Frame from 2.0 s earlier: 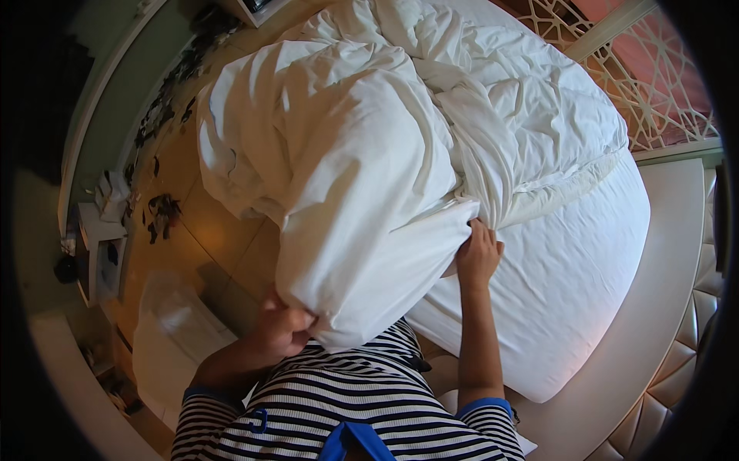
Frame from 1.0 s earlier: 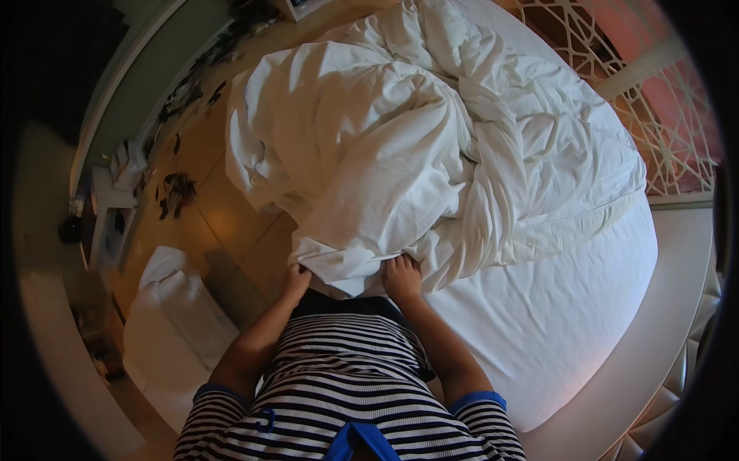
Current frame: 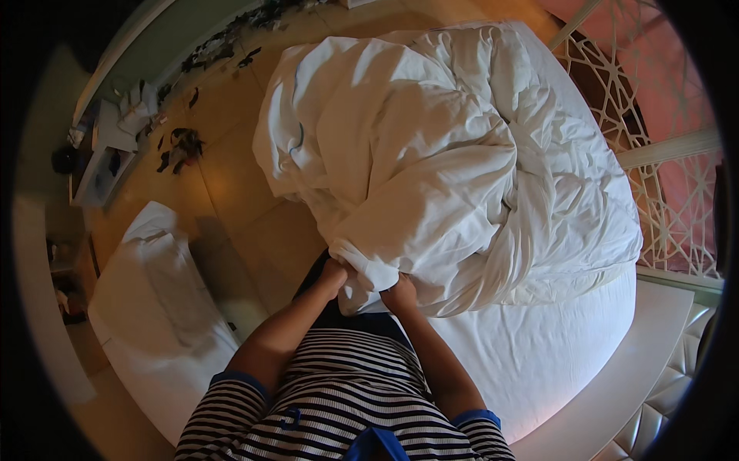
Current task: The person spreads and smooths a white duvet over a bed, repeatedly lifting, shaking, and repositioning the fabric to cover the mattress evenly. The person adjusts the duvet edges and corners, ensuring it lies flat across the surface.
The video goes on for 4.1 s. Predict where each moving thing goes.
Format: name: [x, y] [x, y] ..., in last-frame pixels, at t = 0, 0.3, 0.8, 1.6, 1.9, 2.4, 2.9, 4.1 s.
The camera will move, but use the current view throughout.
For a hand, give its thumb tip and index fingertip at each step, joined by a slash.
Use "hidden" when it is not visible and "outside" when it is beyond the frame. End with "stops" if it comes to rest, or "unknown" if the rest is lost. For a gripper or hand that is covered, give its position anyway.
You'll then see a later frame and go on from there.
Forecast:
white duvet with cover: [445, 167] [434, 165] [459, 171] [474, 174] [475, 175] [482, 182] [497, 193] [533, 209]
left hand: [355, 262]/[353, 258] [366, 295]/[372, 282] [408, 267]/[422, 262] [423, 276]/[421, 237] [410, 225]/[418, 225] [411, 231]/[428, 234] [436, 276]/[420, 236] [431, 352]/[425, 346]
right hand: [381, 284]/[386, 273] [403, 323]/[408, 300] [432, 296]/[457, 279] [462, 263]/[475, 242] [493, 286]/[497, 281] [416, 332]/[438, 299] [496, 340]/[511, 344] [506, 337]/[511, 327]

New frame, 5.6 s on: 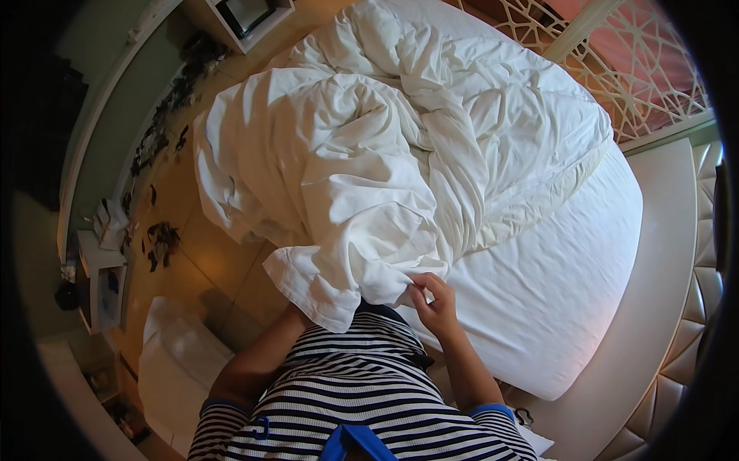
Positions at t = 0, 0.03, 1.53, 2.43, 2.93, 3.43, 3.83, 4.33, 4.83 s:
white duvet with cover: [387, 150] [387, 151] [394, 157] [412, 155] [402, 153] [405, 148] [439, 159] [411, 139] [357, 140]
left hand: [336, 269]/[336, 263] [335, 269]/[335, 262] [348, 263]/[347, 237] [361, 284]/[356, 276] [362, 275]/[358, 270] [371, 292]/[360, 275] [328, 308]/[329, 300] [338, 306]/[336, 292] [353, 292]/[358, 282]
right hand: [412, 293]/[413, 284] [414, 292]/[414, 284] [441, 279]/[437, 275] [417, 282]/[428, 252] [409, 288]/[416, 280] [418, 289]/[437, 267] [423, 346]/[428, 333] [349, 325]/[343, 314] [389, 316]/[392, 306]

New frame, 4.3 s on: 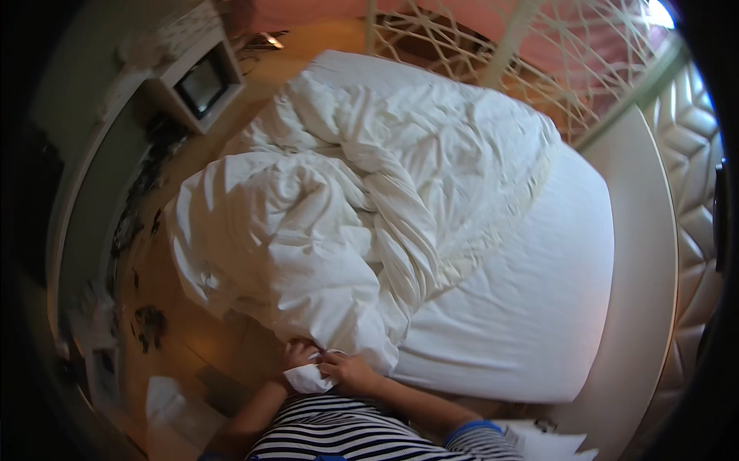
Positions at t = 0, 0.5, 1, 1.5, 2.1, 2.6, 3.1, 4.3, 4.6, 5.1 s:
white duvet with cover: [358, 207] [316, 212] [254, 224] [284, 203] [268, 169] [296, 143] [327, 138] [369, 122] [378, 130] [377, 143]
left hand: [322, 365]/[319, 353] [337, 351]/[340, 341] [222, 347]/[222, 340] [167, 309]/[169, 308] [168, 219]/[170, 218] [192, 160]/[195, 160] [224, 106]/[227, 106] [300, 88]/[307, 93] [337, 93]/[356, 93] [350, 124]/[364, 126]
right hand: [334, 380]/[327, 372] [376, 368]/[378, 358] [243, 282]/[241, 264] [235, 276]/[242, 260] [222, 203]/[231, 194] [249, 155]/[261, 150] [317, 114]/[330, 129] [323, 123]/[325, 131] [322, 114]/[325, 123] [314, 120]/[317, 133]

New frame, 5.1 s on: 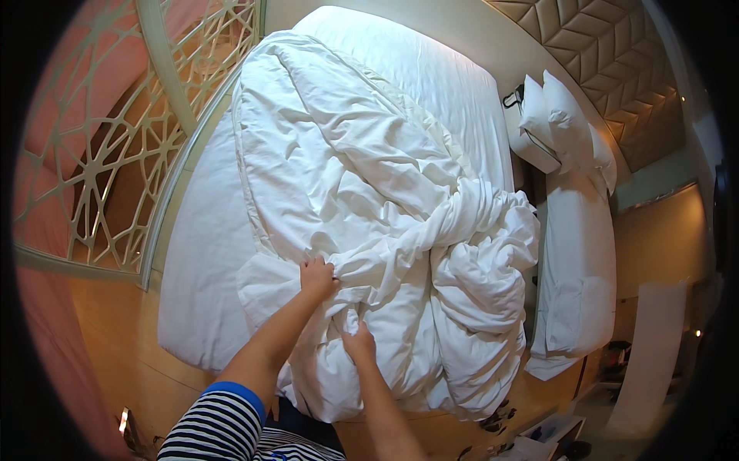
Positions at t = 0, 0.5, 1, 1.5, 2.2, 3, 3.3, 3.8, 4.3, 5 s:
white duvet with cover: [387, 236] [403, 240] [399, 249] [390, 247] [400, 246] [390, 265] [382, 258] [381, 259] [381, 281] [374, 279]
left hand: [337, 284]/[332, 265] [324, 258]/[327, 249] [297, 286]/[297, 280] [356, 293]/[350, 267] [316, 250]/[317, 236] [338, 295]/[333, 269] [345, 304]/[346, 284] [297, 249]/[303, 234] [274, 279]/[265, 257] [318, 280]/[329, 258]
right hand: [345, 334]/[356, 323] [385, 369]/[393, 357] [395, 411]/[404, 400] [343, 324]/[350, 317] [402, 357]/[407, 348] [410, 394]/[423, 376] [360, 335]/[373, 323] [425, 372]/[435, 357] [467, 403]/[480, 392] [351, 320]/[358, 315]

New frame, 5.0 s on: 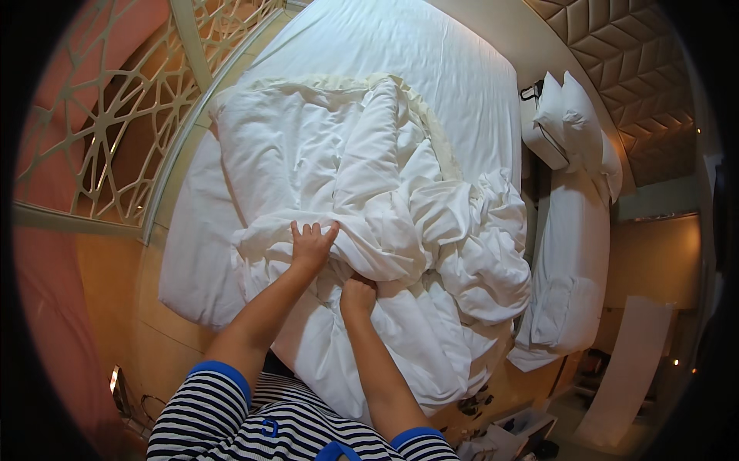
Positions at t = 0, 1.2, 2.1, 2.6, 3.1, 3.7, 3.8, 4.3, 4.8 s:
white duvet with cover: [375, 248] [383, 282] [388, 287] [393, 291] [391, 288] [390, 295] [390, 295] [373, 299] [353, 310]
left hand: [321, 243]/[335, 223] [298, 241]/[297, 212] [335, 202]/[343, 179] [355, 239]/[363, 227] [327, 243]/[328, 230] [298, 227]/[303, 212] [287, 231]/[290, 211] [325, 317]/[328, 297] [266, 368]/[265, 363]
right hand: [348, 285]/[355, 282] [465, 400]/[470, 387] [457, 342]/[464, 331] [491, 320]/[501, 308] [337, 296]/[347, 280] [425, 420]/[431, 418] [416, 412]/[422, 408] [398, 414]/[406, 417] [403, 396]/[418, 371]

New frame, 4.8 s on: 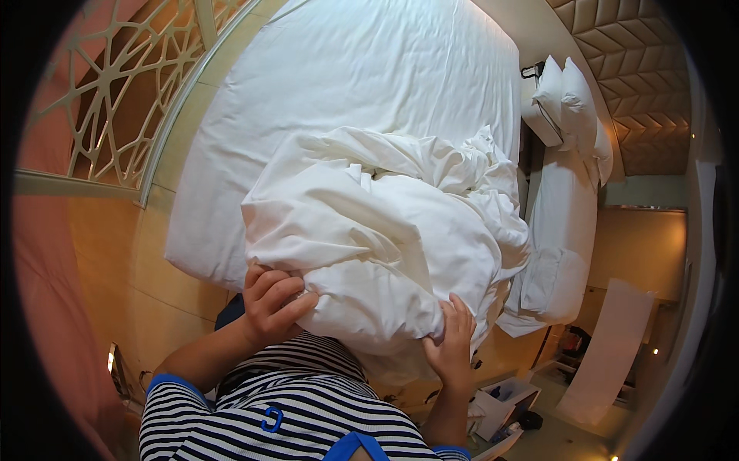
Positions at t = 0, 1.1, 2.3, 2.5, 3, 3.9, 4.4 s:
white duvet with cover: [390, 244] [390, 278] [401, 279] [407, 279] [403, 270] [402, 272] [393, 272]
left hand: [306, 307]/[311, 298] [304, 292]/[315, 267] [332, 284]/[344, 293] [329, 281]/[324, 287] [349, 337]/[351, 276] [297, 269]/[297, 231] [290, 297]/[306, 248]
right hand: [428, 335]/[445, 307] [406, 375]/[419, 388] [405, 333]/[394, 308] [421, 342]/[403, 320] [453, 321]/[445, 293] [448, 295]/[448, 288] [428, 293]/[449, 282]

